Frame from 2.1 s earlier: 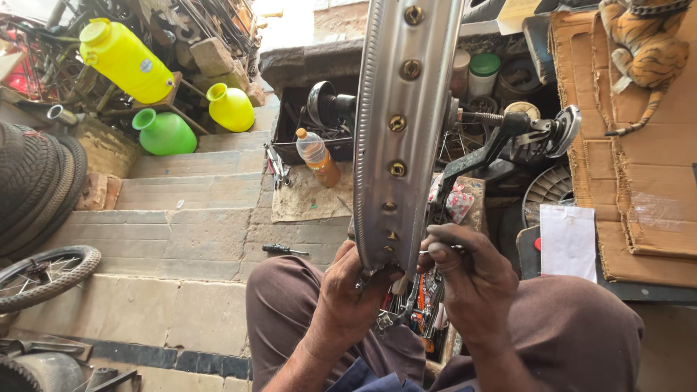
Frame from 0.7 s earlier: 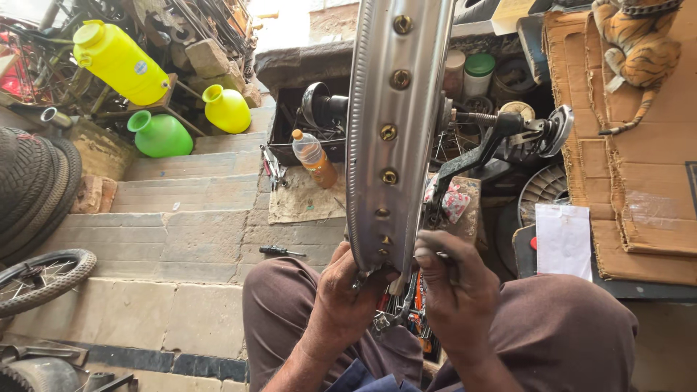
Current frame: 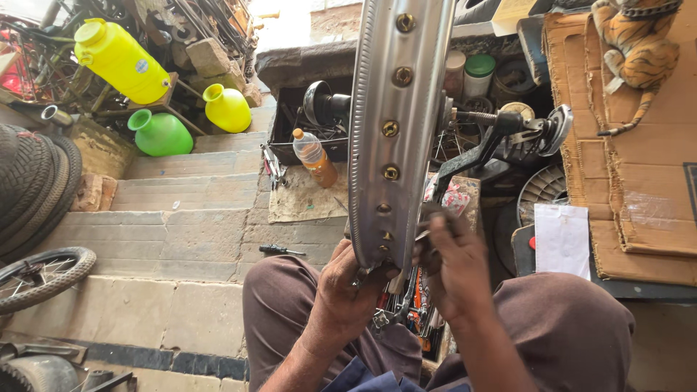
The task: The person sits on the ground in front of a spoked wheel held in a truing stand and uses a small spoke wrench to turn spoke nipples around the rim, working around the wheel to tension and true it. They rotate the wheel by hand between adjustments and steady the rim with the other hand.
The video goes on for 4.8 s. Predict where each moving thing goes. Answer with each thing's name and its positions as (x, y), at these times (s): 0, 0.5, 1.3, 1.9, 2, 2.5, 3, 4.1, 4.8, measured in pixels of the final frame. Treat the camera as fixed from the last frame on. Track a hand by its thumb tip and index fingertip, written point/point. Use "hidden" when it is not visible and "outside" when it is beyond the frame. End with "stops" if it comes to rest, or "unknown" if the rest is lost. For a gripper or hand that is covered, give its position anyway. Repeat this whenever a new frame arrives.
small spoke wrench: (427, 233) (426, 238) (443, 235) (436, 238) (436, 248) (441, 241) (435, 248) (440, 237) (431, 232)
right hand: (428, 218)/(422, 214) (436, 231)/(432, 214) (448, 226)/(446, 220) (439, 228)/(431, 219) (433, 245)/(434, 226) (449, 240)/(443, 228) (436, 243)/(436, 232) (451, 230)/(447, 220) (428, 223)/(419, 215)

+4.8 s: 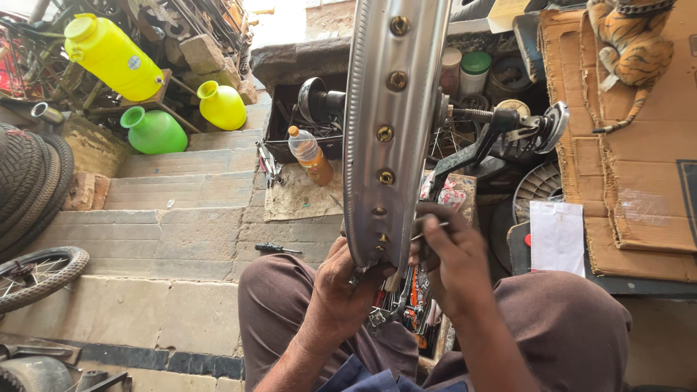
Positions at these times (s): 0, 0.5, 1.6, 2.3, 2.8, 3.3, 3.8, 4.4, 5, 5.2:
spoked steel wheel: (391, 120) (398, 120) (394, 123) (392, 123) (392, 123) (395, 123) (410, 125) (423, 120) (423, 116) (420, 114)
small spoke wrench: (427, 231) (429, 256) (427, 254) (429, 233) (425, 250) (435, 237) (440, 239) (443, 244) hidden hidden
right hand: (424, 222)/(415, 214) (416, 249)/(420, 237) (418, 249)/(422, 231) (429, 223)/(428, 210) (423, 247)/(429, 232) (443, 235)/(441, 225) (444, 235)/(444, 224) (438, 236)/(442, 231) (429, 238)/(424, 224) (432, 210)/(427, 203)

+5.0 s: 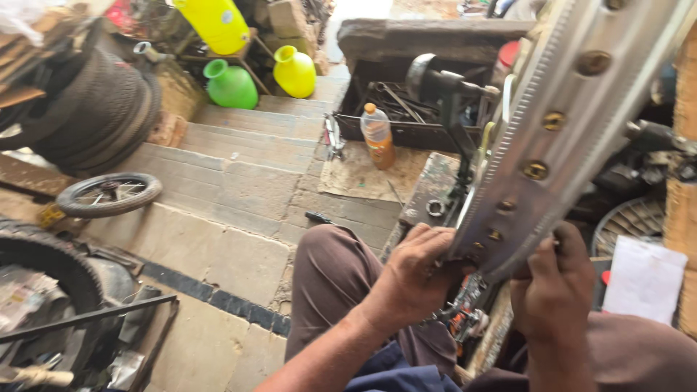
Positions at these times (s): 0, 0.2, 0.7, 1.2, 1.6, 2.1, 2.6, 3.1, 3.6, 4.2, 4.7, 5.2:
spoked steel wheel: (558, 118) (556, 114) (547, 110) (527, 126) (527, 125) (541, 118) (553, 113) (539, 114) (475, 96) (466, 80) (471, 81) (462, 78)
small spoke wrench: hidden hidden hidden hidden hidden hidden (531, 260) (518, 265) (492, 267) (481, 251) (492, 247) (490, 255)
left hand: (467, 269)/(473, 245) (468, 267)/(472, 242) (469, 263)/(470, 240) (463, 262)/(465, 240) (463, 264)/(465, 242) (465, 263)/(467, 240) (466, 264)/(470, 242) (464, 263)/(468, 245) (434, 271)/(441, 261) (426, 272)/(434, 245) stops
right hand: (516, 252)/(514, 236) (521, 223)/(516, 215) (518, 220)/(507, 210) (512, 242)/(527, 228) (545, 236)/(541, 229) (525, 246)/(537, 238) (525, 246)/(535, 237) (520, 260)/(530, 251) (499, 267)/(500, 258) (502, 236)/(493, 234) (500, 235)/(494, 229) (503, 241)/(498, 240)

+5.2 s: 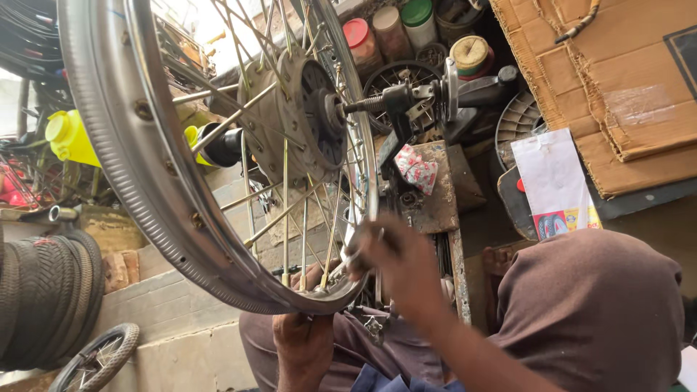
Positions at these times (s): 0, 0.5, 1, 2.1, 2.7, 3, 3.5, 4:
small spoke wrench: (348, 261) (349, 259) (349, 257) (354, 257) (351, 263) (346, 259) (350, 251) (354, 248)
right hand: (351, 243)/(349, 243) (357, 234)/(354, 238) (363, 228)/(359, 227) (366, 235)/(360, 234) (369, 245)/(366, 241) (362, 222)/(353, 227) (362, 218)/(354, 223) (363, 219)/(353, 219)

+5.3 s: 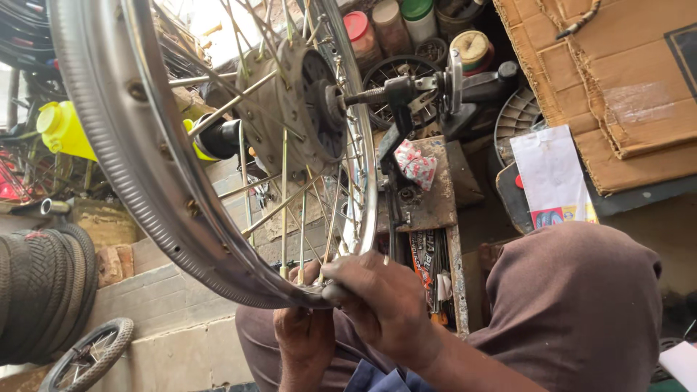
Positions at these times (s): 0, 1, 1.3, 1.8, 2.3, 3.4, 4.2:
small spoke wrench: (340, 279) (336, 283) (350, 261) (348, 265) (341, 271) (338, 277) (346, 267)
right hand: (348, 271)/(348, 260) (352, 254)/(353, 242) (373, 242)/(368, 235) (371, 253)/(367, 241) (368, 266)/(368, 253) (353, 261)/(356, 242) (371, 260)/(371, 250)

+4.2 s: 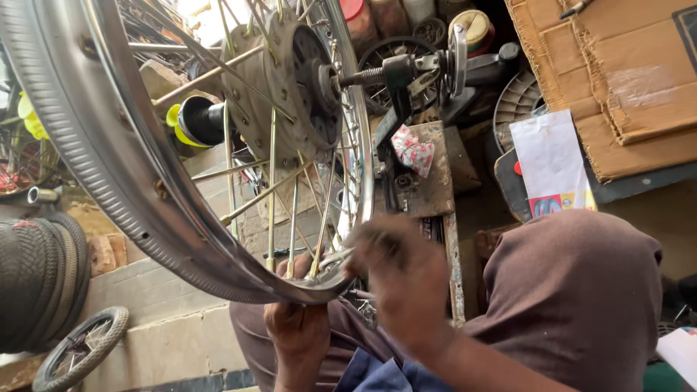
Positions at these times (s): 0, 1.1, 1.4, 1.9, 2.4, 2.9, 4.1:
small spoke wrench: (340, 256) (349, 251) (354, 233) (359, 234) (364, 229) (364, 227) (383, 217)
left hand: (318, 281)/(309, 258) (327, 279)/(312, 254) (324, 278)/(315, 254) (324, 281)/(317, 260) (329, 284)/(317, 260) (303, 270)/(305, 227) (328, 248)/(336, 230)
right hand: (366, 248)/(366, 237) (375, 233)/(368, 229) (374, 198)/(360, 202) (378, 200)/(364, 203) (386, 200)/(373, 205) (384, 200)/(375, 203) (401, 191)/(391, 191)

